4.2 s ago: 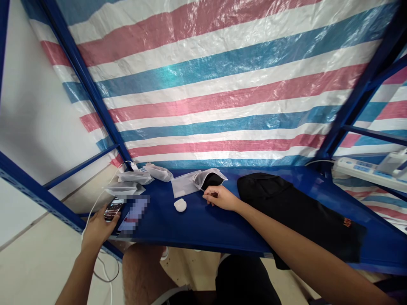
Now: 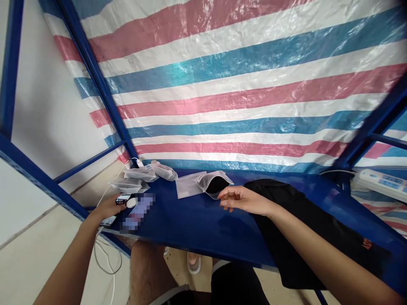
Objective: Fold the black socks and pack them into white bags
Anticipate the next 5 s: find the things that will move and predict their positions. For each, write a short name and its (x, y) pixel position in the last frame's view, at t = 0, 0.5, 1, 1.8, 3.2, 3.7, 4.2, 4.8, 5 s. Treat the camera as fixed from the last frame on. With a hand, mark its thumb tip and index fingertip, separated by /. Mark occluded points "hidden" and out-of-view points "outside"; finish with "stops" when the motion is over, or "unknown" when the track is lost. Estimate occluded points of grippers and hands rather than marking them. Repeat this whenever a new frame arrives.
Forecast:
left hand: (126, 205)/(125, 197) (128, 199)/(119, 194) (126, 201)/(120, 201) (201, 184)/(206, 182) unknown
right hand: (224, 204)/(218, 200) (235, 194)/(228, 191) (234, 186)/(231, 182) (232, 182)/(229, 179) (237, 181)/(235, 179) (236, 182)/(234, 180) (236, 183)/(232, 181) (235, 187)/(234, 188) (234, 191)/(233, 192)

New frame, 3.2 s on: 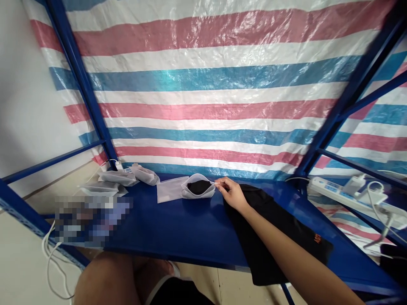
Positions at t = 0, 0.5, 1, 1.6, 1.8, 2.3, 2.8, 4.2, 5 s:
translucent white zip bag: (199, 186) (197, 187) (197, 188) (198, 190) (196, 191) (198, 193) (200, 194) (142, 185) (141, 190)
translucent white zip bag: (171, 190) (171, 190) (171, 190) (171, 190) (171, 190) (171, 190) (171, 190) (171, 190) (189, 192)
right hand: (216, 185)/(215, 184) (216, 186)/(214, 184) (215, 187)/(212, 185) (214, 191)/(214, 192) (213, 194)/(213, 196) (212, 194)/(213, 195) (215, 190)/(217, 192) (159, 173)/(165, 174) (194, 208)/(191, 196)

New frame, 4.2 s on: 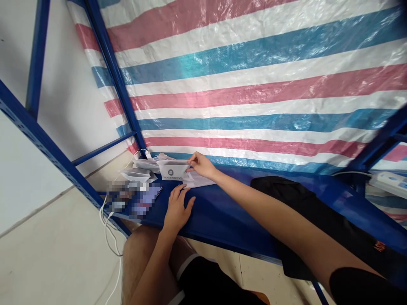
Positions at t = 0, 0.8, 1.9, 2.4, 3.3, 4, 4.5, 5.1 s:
translucent white zip bag: (200, 179) (216, 180) (223, 189) (217, 195) (195, 182) (200, 188) stops
black socks with orange logo: (315, 220) (315, 220) (315, 220) (315, 220) (275, 201) (251, 219) (250, 198) (253, 219)
left hand: (191, 196)/(190, 188) (195, 199)/(189, 183) (182, 174)/(186, 184) (196, 180)/(198, 185) (206, 194)/(202, 186) (234, 246)/(238, 243) (222, 183)/(220, 187) (234, 218)/(234, 216)
right hand: (186, 161)/(192, 161) (220, 196)/(216, 184) (230, 200)/(224, 192) (231, 203)/(221, 195) (235, 211)/(224, 196) (304, 253)/(283, 231) (264, 184)/(263, 185) (237, 186)/(238, 181)

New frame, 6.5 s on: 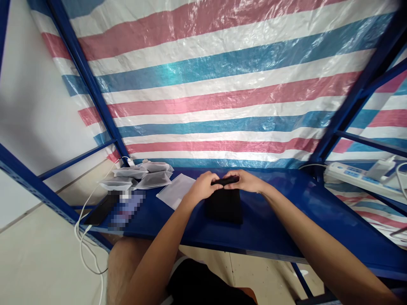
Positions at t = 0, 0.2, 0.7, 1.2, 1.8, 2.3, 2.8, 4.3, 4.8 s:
translucent white zip bag: (176, 191) (176, 191) (176, 191) (176, 191) (176, 191) (176, 191) (176, 191) (176, 193) (197, 195)
black socks with orange logo: (225, 197) (228, 172) (224, 189) (222, 189) (224, 192) (223, 191) (226, 193) (223, 186) (227, 179)
left hand: (221, 186)/(219, 185) (219, 178)/(225, 176) (222, 194)/(220, 191) (224, 199)/(223, 190) (225, 200)/(221, 191) (219, 188)/(217, 189) (224, 197)/(224, 189) (199, 185)/(199, 182) (195, 188)/(196, 181)
right hand: (226, 187)/(224, 183) (230, 179)/(228, 175) (231, 192)/(229, 190) (228, 192)/(223, 185) (231, 192)/(229, 194) (226, 195)/(220, 187) (229, 201)/(227, 192) (226, 192)/(225, 183) (227, 185)/(230, 179)

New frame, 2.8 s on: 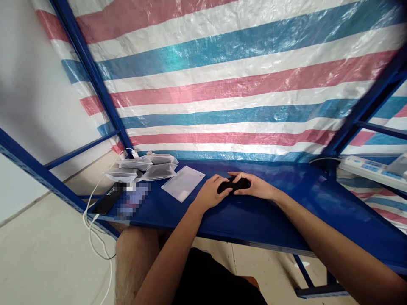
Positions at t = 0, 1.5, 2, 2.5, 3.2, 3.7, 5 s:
translucent white zip bag: (183, 183) (183, 184) (204, 187) (215, 191) (209, 179) (206, 164) (219, 172)
black socks with orange logo: (233, 186) (230, 178) (234, 171) (230, 182) (229, 182) (231, 175) (227, 178)
left hand: (231, 189)/(231, 182) (205, 177)/(204, 175) (200, 180)/(201, 173) (210, 176)/(214, 176) (204, 173)/(206, 170) (195, 167)/(197, 164) (223, 184)/(228, 168)
right hand: (236, 193)/(233, 184) (233, 184)/(231, 176) (234, 177)/(237, 172) (236, 182)/(232, 182) (234, 189)/(231, 180) (236, 181)/(233, 171) (233, 179)/(225, 174)

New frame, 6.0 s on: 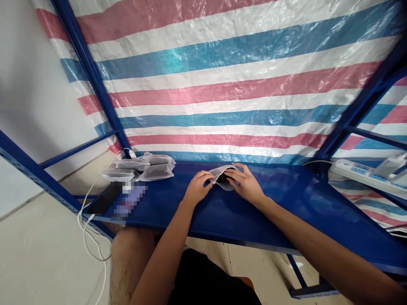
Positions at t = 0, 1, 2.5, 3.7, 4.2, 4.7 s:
translucent white zip bag: (221, 176) (216, 174) (187, 172) stops
black socks with orange logo: (223, 179) (216, 175) (187, 174) stops
white charging cable: (85, 236) (85, 236) (88, 225) (110, 227) stops
left hand: (214, 182)/(217, 176) (197, 168)/(199, 169) (97, 217)/(88, 218) (116, 226)/(114, 223) stops
right hand: (230, 180)/(222, 175) (239, 170)/(237, 168) (229, 180)/(228, 169) (195, 196)/(185, 191) (130, 208)/(116, 211) unknown

